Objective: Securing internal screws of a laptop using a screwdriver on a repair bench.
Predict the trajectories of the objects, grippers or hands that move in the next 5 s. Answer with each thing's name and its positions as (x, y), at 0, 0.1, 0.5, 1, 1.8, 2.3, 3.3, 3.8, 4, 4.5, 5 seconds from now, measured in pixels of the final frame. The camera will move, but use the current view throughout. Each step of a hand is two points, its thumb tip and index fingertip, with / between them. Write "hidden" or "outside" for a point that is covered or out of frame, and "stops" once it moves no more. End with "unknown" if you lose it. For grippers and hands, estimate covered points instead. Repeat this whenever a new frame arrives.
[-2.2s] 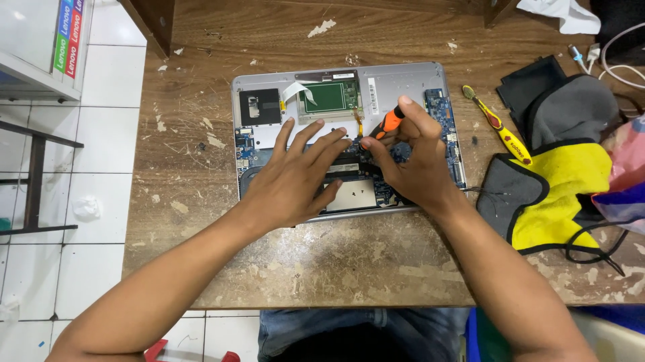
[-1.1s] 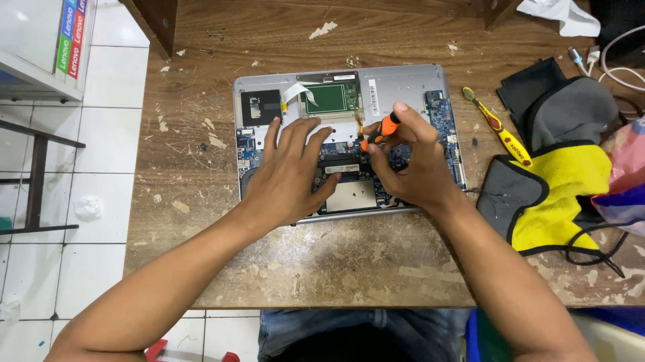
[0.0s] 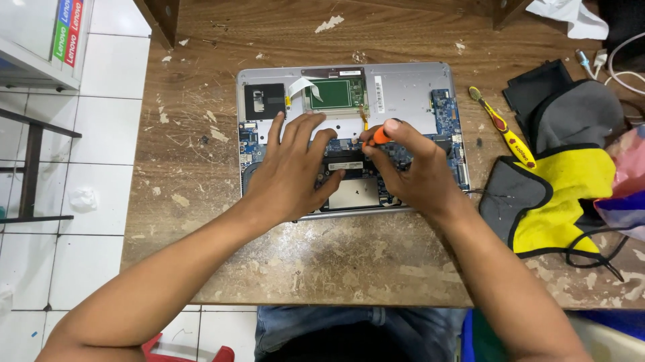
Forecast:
orange and black screwdriver: (378, 137) (384, 133) (382, 133) (390, 133) (396, 135) (395, 138) (394, 133) (375, 145) (361, 152) (346, 157) (344, 160)
left hand: (338, 175)/(334, 137) (338, 174)/(334, 137) (337, 173)/(333, 136) (338, 169)/(332, 128) (334, 153)/(335, 151) (336, 157)/(333, 153) (337, 162)/(333, 156) (307, 155)/(314, 156) (316, 162)/(315, 162) (319, 169)/(318, 164) (317, 173)/(318, 163)
right hand: (367, 149)/(386, 119) (372, 144)/(400, 115) (374, 135)/(402, 128) (384, 137)/(412, 125) (398, 136)/(426, 119) (397, 138)/(426, 123) (381, 142)/(433, 88) (363, 161)/(410, 117) (352, 166)/(386, 125) (344, 167)/(363, 136) (345, 172)/(359, 147)

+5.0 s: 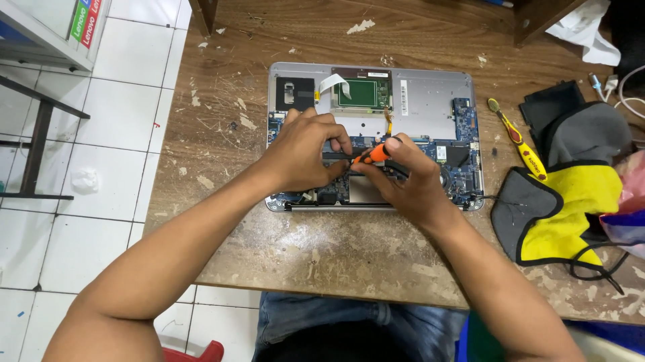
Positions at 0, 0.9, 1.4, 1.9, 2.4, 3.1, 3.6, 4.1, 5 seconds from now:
right hand: (370, 167)/(392, 142) (366, 166)/(392, 137) (362, 162)/(384, 130) (359, 163)/(377, 131) (359, 166)/(373, 143) (357, 162)/(376, 130) (357, 167)/(371, 139) (355, 165)/(376, 138) (357, 169)/(366, 143)

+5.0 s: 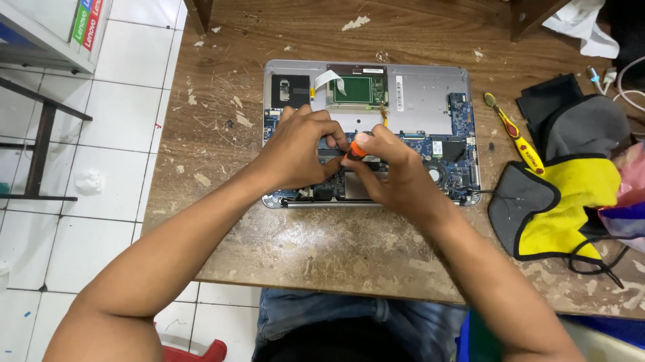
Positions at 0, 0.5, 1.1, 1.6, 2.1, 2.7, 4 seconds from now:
orange and black screwdriver: (356, 150) (415, 123) (420, 114) (417, 121) (414, 123) (407, 128) (380, 125)
left hand: (336, 163)/(340, 153) (341, 164)/(344, 152) (345, 159)/(344, 151) (354, 158)/(357, 145) (354, 156)/(354, 151) (355, 156)/(353, 152) (346, 165)/(342, 142)
right hand: (352, 164)/(359, 137) (398, 130)/(457, 92) (412, 115)/(466, 89) (410, 127)/(465, 94) (408, 130)/(466, 97) (397, 138)/(452, 102) (378, 137)/(411, 101)

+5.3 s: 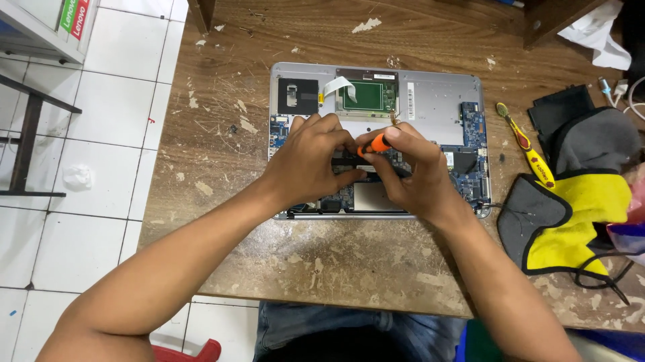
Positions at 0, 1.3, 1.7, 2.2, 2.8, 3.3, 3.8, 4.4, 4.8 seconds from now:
right hand: (363, 154)/(387, 124) (366, 154)/(391, 122) (358, 153)/(382, 124) (363, 155)/(389, 125) (366, 156)/(394, 134) (365, 154)/(397, 129) (361, 157)/(387, 130) (355, 161)/(371, 137) (367, 156)/(402, 127)

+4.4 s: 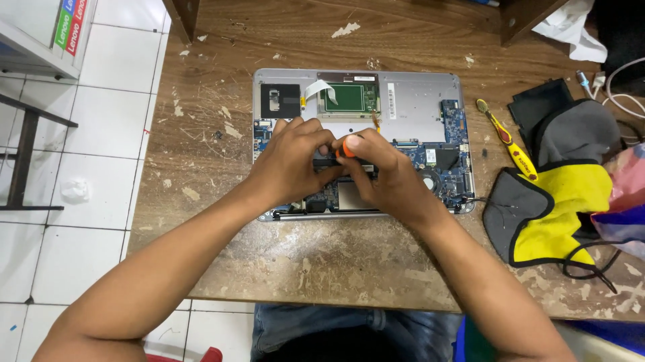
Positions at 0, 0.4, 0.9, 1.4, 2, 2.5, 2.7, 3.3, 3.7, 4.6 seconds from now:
orange and black screwdriver: (347, 150) (363, 141) (397, 128) (406, 132) (407, 132) (397, 143) (390, 147) (408, 138) (412, 138) (413, 133)
left hand: (339, 172)/(333, 155) (341, 173)/(336, 154) (341, 173)/(338, 150) (346, 166)/(346, 154) (347, 163)/(345, 160) (348, 168)/(344, 162) (347, 166)/(344, 161) (354, 180)/(355, 155) (348, 178)/(351, 161) (334, 168)/(344, 155)
right hand: (335, 160)/(345, 136) (348, 155)/(377, 125) (379, 137)/(425, 112) (390, 140)/(449, 108) (388, 145)/(448, 110) (381, 158)/(437, 122) (377, 160)/(426, 127) (389, 152)/(444, 111) (396, 152)/(436, 110) (396, 147)/(443, 105)

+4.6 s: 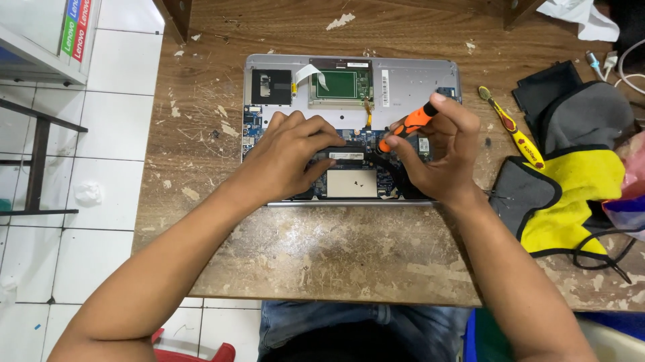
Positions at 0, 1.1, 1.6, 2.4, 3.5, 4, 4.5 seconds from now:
orange and black screwdriver: (408, 125) (383, 141) (383, 142) (383, 139) (391, 129) (388, 129) (389, 135)
right hand: (392, 139)/(437, 94) (372, 156)/(391, 116) (373, 158)/(388, 122) (375, 154)/(392, 118) (377, 147)/(404, 104) (376, 144)/(402, 104) (371, 157)/(400, 118)

